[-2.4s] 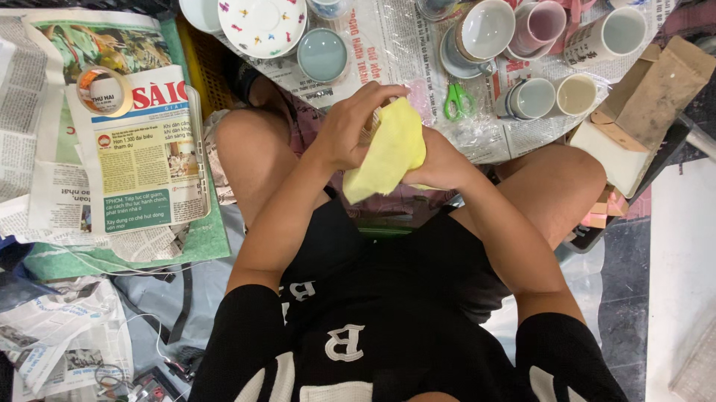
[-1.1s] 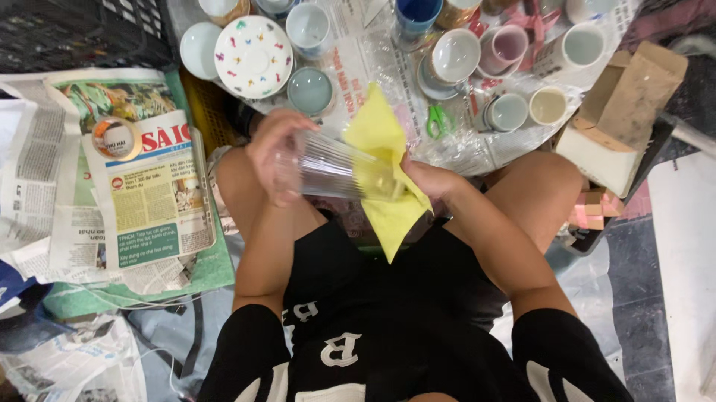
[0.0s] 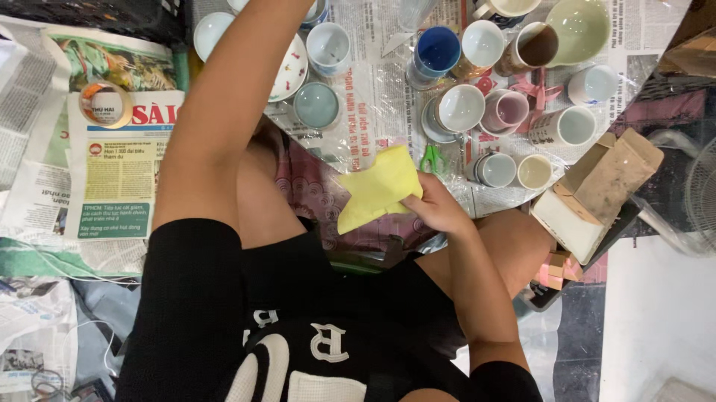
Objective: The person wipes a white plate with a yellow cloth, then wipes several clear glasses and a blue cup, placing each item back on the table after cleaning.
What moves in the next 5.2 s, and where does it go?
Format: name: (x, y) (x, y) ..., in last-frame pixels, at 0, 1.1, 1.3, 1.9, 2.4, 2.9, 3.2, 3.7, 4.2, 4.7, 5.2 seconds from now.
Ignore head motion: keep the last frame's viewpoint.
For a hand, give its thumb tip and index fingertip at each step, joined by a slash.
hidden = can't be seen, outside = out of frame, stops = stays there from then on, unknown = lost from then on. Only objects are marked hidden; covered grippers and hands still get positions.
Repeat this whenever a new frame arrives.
yellow cloth: (380, 188) (386, 179) (386, 179) (394, 162) (407, 135) (368, 189) (358, 209) (355, 209) (358, 208) (355, 205) (367, 209)
tall clear ribbed glass: hidden hidden hidden hidden (357, 177) (354, 155) (361, 172) (364, 165) (362, 156) (357, 153) (354, 160)
right hand: (401, 196)/(391, 183) (402, 191)/(394, 179) (403, 191)/(394, 180) (422, 161)/(421, 155) (426, 153)/(426, 142) (388, 179)/(393, 162) (355, 216)/(356, 181) (368, 224)/(345, 191) (375, 190)/(388, 146) (391, 168)/(395, 165) (380, 191)/(389, 155)

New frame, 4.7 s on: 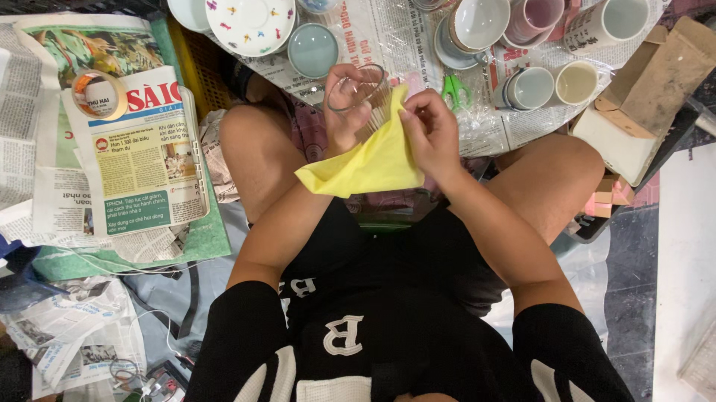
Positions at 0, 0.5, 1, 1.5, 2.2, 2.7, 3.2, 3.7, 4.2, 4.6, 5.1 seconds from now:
yellow cloth: (369, 162) (383, 164) (379, 171) (373, 197) (387, 152) (400, 128) (392, 188) (386, 176) (396, 134) (378, 140) (404, 126)
tall clear ribbed glass: (362, 103) (360, 112) (368, 116) (379, 134) (370, 102) (377, 103) (402, 146) (387, 127) (386, 107) (348, 100) (337, 75)
left hand: (367, 107)/(358, 75) (360, 109)/(351, 79) (379, 144)/(366, 84) (352, 152)/(410, 82) (377, 124)/(379, 62) (392, 120)/(384, 65) (385, 168)/(428, 124) (378, 148)/(417, 111) (390, 120)/(397, 81) (332, 109)/(345, 50) (361, 111)/(349, 52)
right hand: (403, 115)/(408, 110) (394, 141)/(399, 99) (379, 179)/(372, 141) (407, 185)/(365, 147) (381, 169)/(376, 129) (381, 153)/(396, 101) (415, 184)/(383, 138) (396, 175)/(373, 122) (378, 153)/(392, 103) (367, 166)/(369, 126) (430, 105)/(428, 94)

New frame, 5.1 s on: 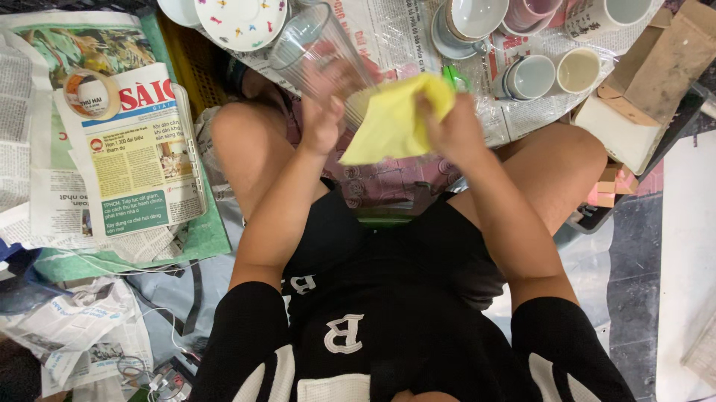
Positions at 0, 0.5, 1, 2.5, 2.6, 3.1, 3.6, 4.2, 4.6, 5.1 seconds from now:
yellow cloth: (397, 117) (420, 98) (399, 136) (389, 122) (397, 121) (396, 101) (408, 127) (377, 85) (404, 57) (345, 115)
tall clear ribbed glass: (324, 67) (375, 107) (375, 124) (377, 104) (383, 101) (382, 84) (345, 74) (356, 69) (401, 70) (332, 62)
left hand: (350, 104)/(338, 43) (384, 134)/(384, 71) (394, 132)/(407, 103) (383, 126)/(399, 70) (389, 126)/(402, 68) (389, 82)/(396, 61) (339, 73)/(348, 36) (334, 75)/(371, 54) (384, 97)/(399, 68) (298, 62)/(340, 43)
right hand: (423, 95)/(421, 84) (430, 137)/(426, 116) (395, 173)/(382, 146) (414, 161)/(385, 101) (408, 155)/(392, 102) (382, 143)/(384, 118) (420, 138)/(403, 101) (382, 161)/(379, 108) (396, 124)/(391, 81) (368, 163)/(344, 135)

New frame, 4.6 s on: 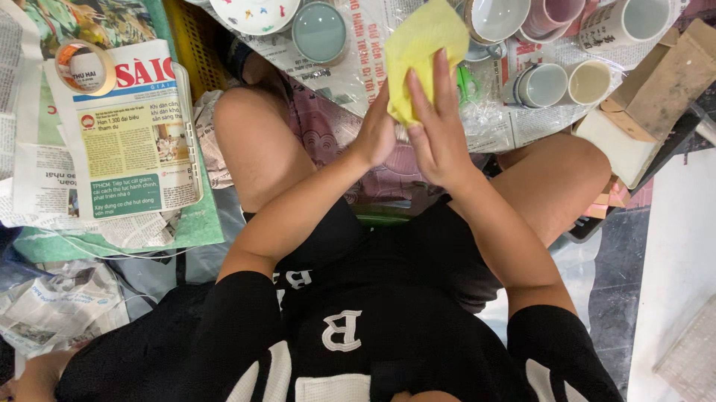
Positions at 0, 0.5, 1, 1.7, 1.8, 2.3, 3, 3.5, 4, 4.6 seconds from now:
yellow cloth: (423, 54) (355, 107) (384, 108) (429, 124) (423, 121) (441, 102) (434, 112) (426, 121) (439, 115) (435, 125)
tall clear ribbed glass: (416, 67) (346, 51) (339, 78) (395, 101) (394, 98) (405, 107) (399, 112) (399, 122) (402, 120) (403, 127)
left hand: (396, 92)/(412, 65) (310, 48)/(354, 33) (288, 48)/(344, 34) (372, 69)/(378, 76) (371, 67)/(378, 75) (369, 93)/(371, 66) (358, 71)/(382, 67) (377, 81)/(369, 94) (374, 94)/(376, 85) (377, 128)/(376, 91)
right hand: (407, 121)/(408, 76) (373, 158)/(353, 127) (388, 135)/(386, 98) (445, 116)/(436, 105) (442, 114)/(434, 101) (438, 102)/(437, 81) (438, 112)/(439, 98) (436, 112)/(433, 103) (427, 114)/(437, 107) (422, 117)/(411, 108)

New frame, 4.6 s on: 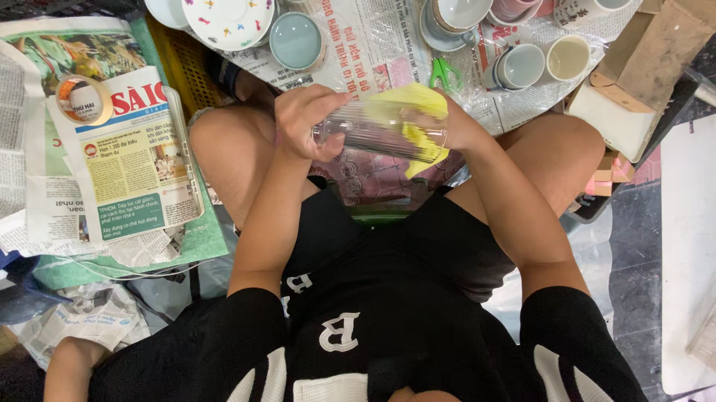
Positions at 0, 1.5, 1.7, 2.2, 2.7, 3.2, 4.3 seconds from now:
yellow cloth: (416, 121) (389, 130) (386, 137) (427, 97) (345, 171) (345, 171) hidden
tall clear ribbed glass: (380, 126) (359, 113) (361, 121) (315, 69) (336, 75) (297, 82) (345, 132)
left hand: (347, 130)/(345, 94) (319, 74)/(331, 78) (320, 85)/(330, 83) (240, 62)/(274, 48) (342, 125)/(350, 59) (301, 108)/(289, 48) (387, 169)/(346, 92)
right hand: (401, 114)/(391, 107) (392, 156)/(378, 137) (388, 160)/(374, 141) (442, 103)/(425, 91) (398, 123)/(394, 138) (375, 195)/(373, 189) (370, 154)/(368, 138)

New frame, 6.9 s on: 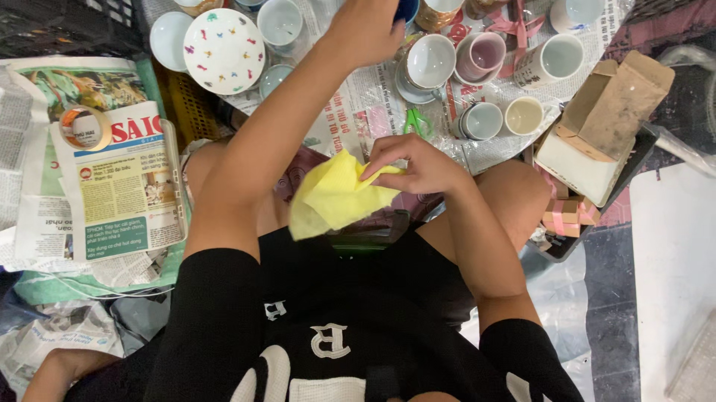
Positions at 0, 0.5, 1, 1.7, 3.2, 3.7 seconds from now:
yellow cloth: (338, 195) (338, 204) (343, 179) (370, 119) (389, 126) (373, 104)
blue ceramic cup: (407, 10) (399, 15) (373, 74) (336, 159) (356, 173) (328, 159)
right hand: (378, 187)/(365, 180) (380, 190)/(366, 182) (388, 153)/(384, 143) (385, 159)/(384, 142) (387, 167)/(387, 135) (419, 120)/(412, 119)

